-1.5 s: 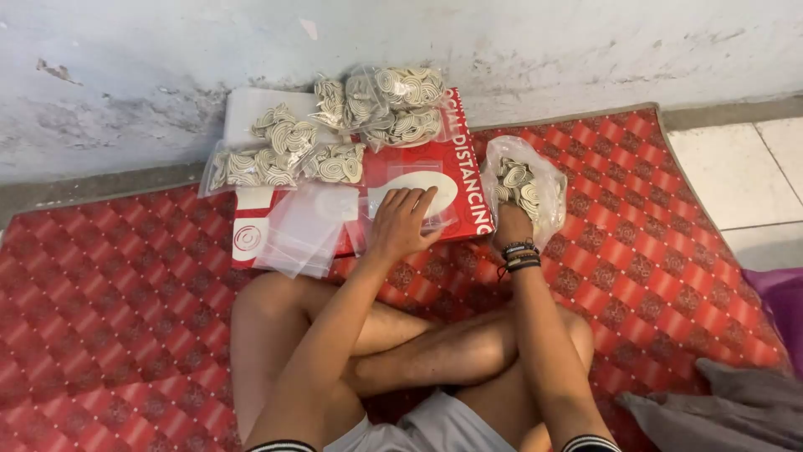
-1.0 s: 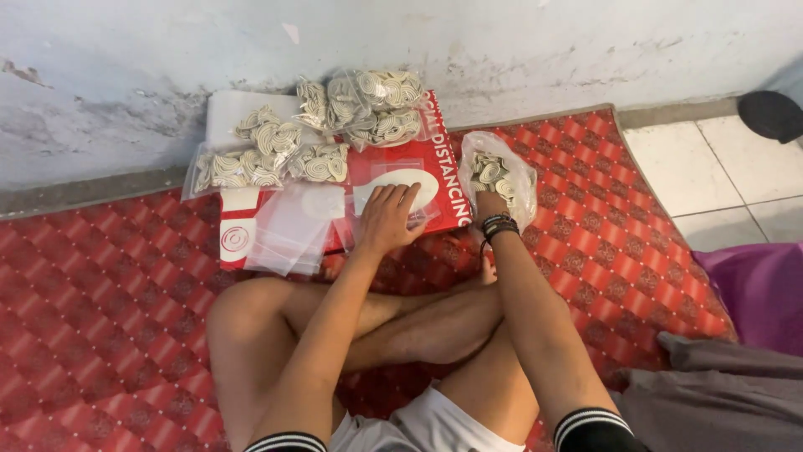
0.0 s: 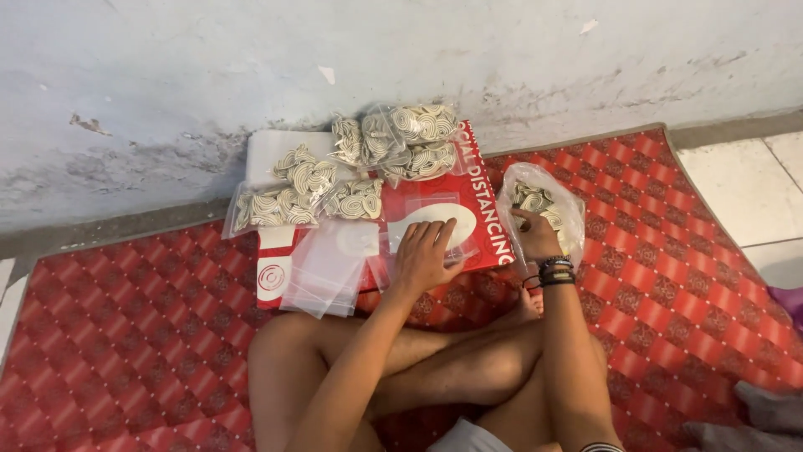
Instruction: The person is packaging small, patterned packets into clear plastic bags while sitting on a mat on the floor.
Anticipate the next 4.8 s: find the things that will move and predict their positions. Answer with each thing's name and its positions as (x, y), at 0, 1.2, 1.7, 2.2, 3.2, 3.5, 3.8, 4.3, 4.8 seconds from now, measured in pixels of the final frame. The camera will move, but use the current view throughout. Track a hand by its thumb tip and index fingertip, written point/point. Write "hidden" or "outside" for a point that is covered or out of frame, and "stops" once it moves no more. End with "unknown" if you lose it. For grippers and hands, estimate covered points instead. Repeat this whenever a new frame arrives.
spiral-patterned chip: hidden (531, 209) (476, 238) (497, 231) (460, 245) (465, 243) (457, 250) hidden hidden
right hand: (507, 231)/(509, 215) (528, 212)/(529, 207) (483, 242)/(478, 233) (477, 235)/(483, 218) (496, 223)/(485, 200) (479, 228)/(478, 195) (510, 213)/(503, 199) (530, 243)/(523, 234) (532, 240)/(531, 239)

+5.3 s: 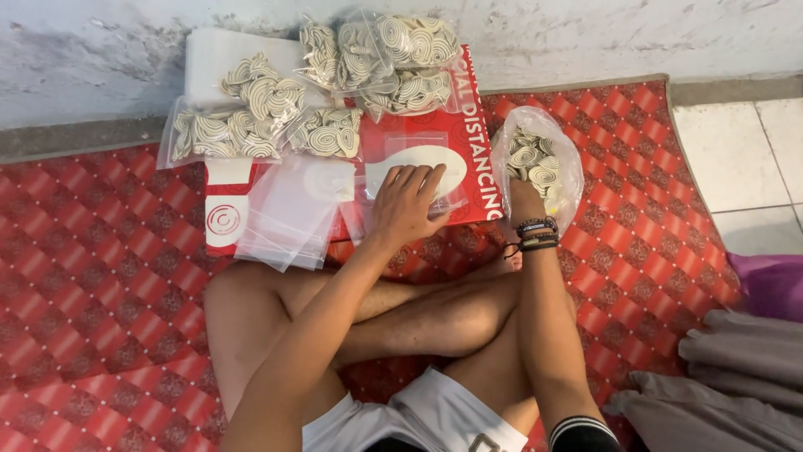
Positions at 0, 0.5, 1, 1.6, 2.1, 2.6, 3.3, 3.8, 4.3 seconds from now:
spiral-patterned chip: hidden hidden hidden hidden hidden hidden (525, 161) (472, 176) (482, 163)
right hand: (506, 190)/(504, 192) (496, 190)/(503, 203) (502, 200)/(505, 202) (506, 201)/(506, 197) (504, 206)/(505, 196) (498, 205)/(503, 203) (523, 165)/(532, 155) (466, 180)/(472, 170) (485, 170)/(494, 164)

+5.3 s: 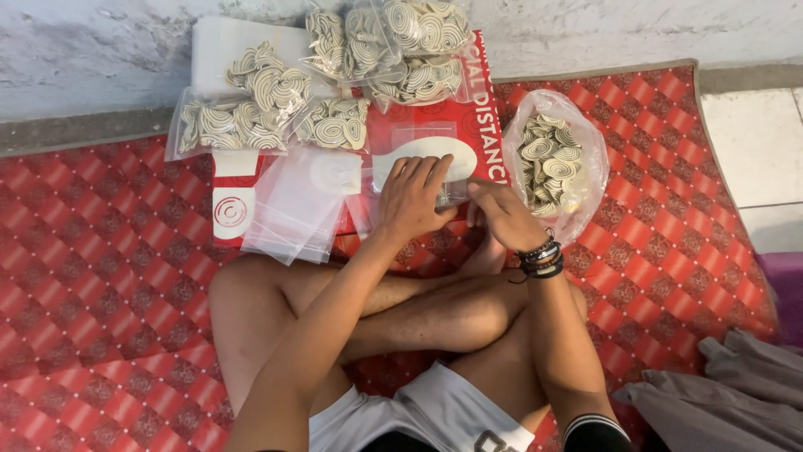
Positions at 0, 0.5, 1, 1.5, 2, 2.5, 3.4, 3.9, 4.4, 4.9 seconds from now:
right hand: (472, 188)/(464, 223) (541, 168)/(525, 164) (529, 197)/(522, 187) (527, 184)/(520, 189) (518, 185)/(518, 186) (521, 183)/(521, 185) (527, 185)/(524, 179) (523, 192)/(518, 191) (525, 184)/(519, 181) (527, 180)/(523, 166)

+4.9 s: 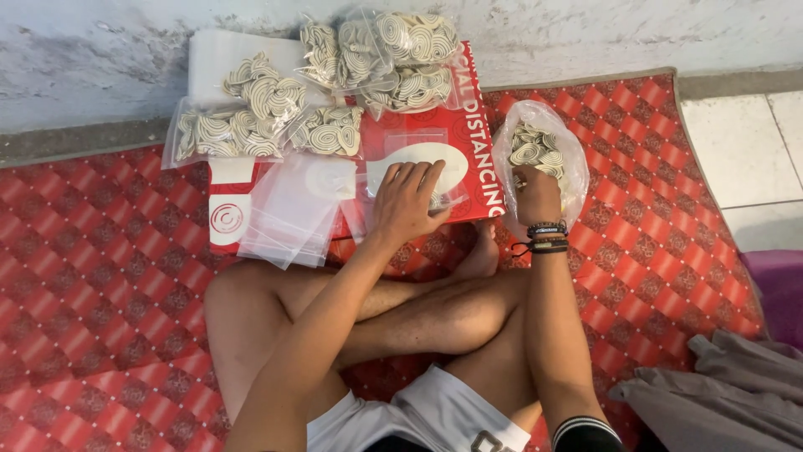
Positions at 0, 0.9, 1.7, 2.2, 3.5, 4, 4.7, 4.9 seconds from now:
spiral-patterned chip: hidden (520, 174) (522, 158) (499, 159) (451, 192) (445, 195) hidden hidden
left hand: (452, 197)/(442, 159) (451, 198)/(442, 159) (450, 198)/(442, 159) (452, 198)/(442, 158) (447, 203)/(440, 159) (448, 200)/(443, 160) (463, 174)/(472, 168) (471, 175)/(475, 169)
right hand: (518, 184)/(514, 171) (518, 182)/(516, 164) (517, 175)/(522, 151) (515, 153)/(515, 155) (462, 175)/(467, 208) (467, 181)/(467, 209) (488, 179)/(468, 211) (484, 177)/(479, 211)

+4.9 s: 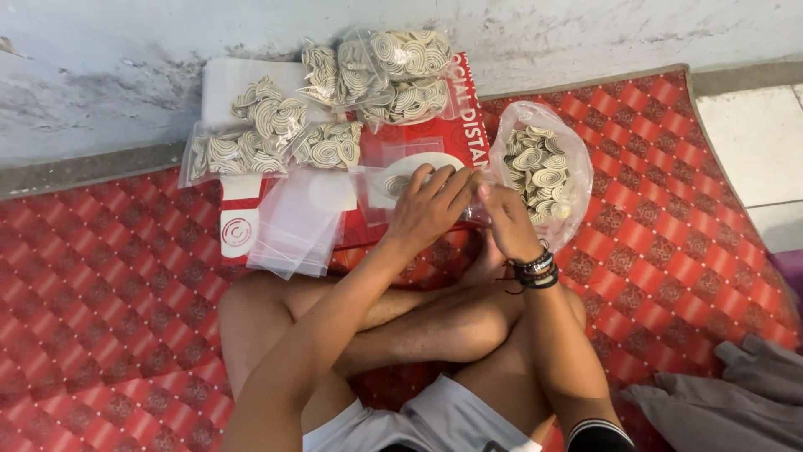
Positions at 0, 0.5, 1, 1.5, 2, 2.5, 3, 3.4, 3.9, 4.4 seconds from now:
clear zip bag: (417, 192) (419, 193) (422, 188) (417, 170) (443, 159) (427, 156) (442, 149) (418, 175) (416, 181) (417, 184)
left hand: (467, 183)/(472, 177) (485, 186)/(486, 180) (483, 185)/(490, 172) (457, 170)/(446, 126) (473, 143)/(449, 103) (443, 118)/(399, 89) (491, 181)/(422, 116) (436, 209)/(439, 135) (433, 207)/(440, 152) (429, 188)/(437, 159)
right hand: (482, 184)/(480, 218) (485, 195)/(493, 223) (483, 195)/(475, 217) (515, 183)/(488, 160) (431, 227)/(455, 192) (441, 212)/(450, 180) (454, 201)/(457, 205) (533, 167)/(522, 172) (520, 196)/(515, 181) (521, 186)/(515, 185)

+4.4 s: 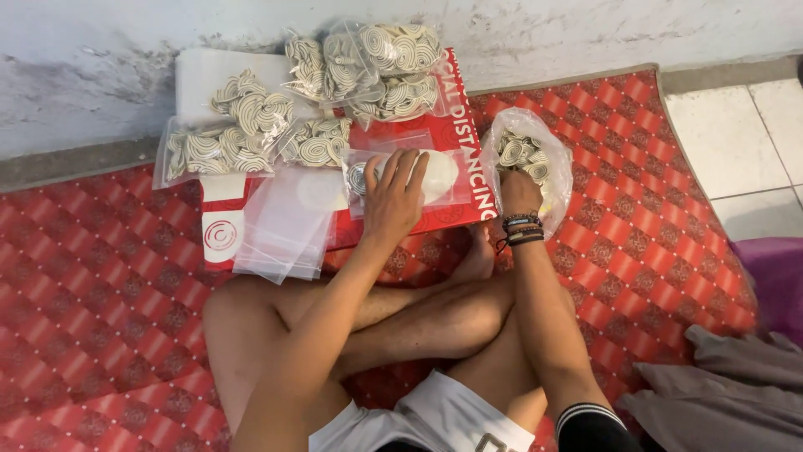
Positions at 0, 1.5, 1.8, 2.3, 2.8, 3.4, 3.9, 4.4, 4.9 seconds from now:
small bunch of spiral-patterned chips: hidden hidden hidden hidden hidden hidden hidden (509, 172) (503, 150)
left hand: (417, 183)/(426, 154) (413, 184)/(420, 154) (414, 184)/(420, 154) (413, 185)/(420, 155) (413, 184)/(419, 154) (414, 185)/(420, 155) (413, 184)/(420, 155) (417, 182)/(419, 155) (433, 190)/(420, 149)
right hand: (503, 181)/(497, 181) (496, 175)/(496, 177) (501, 179)/(499, 180) (496, 174)/(496, 177) (505, 182)/(504, 186) (505, 178)/(498, 176) (503, 183)/(497, 184) (501, 173)/(504, 168) (506, 153)/(512, 149)

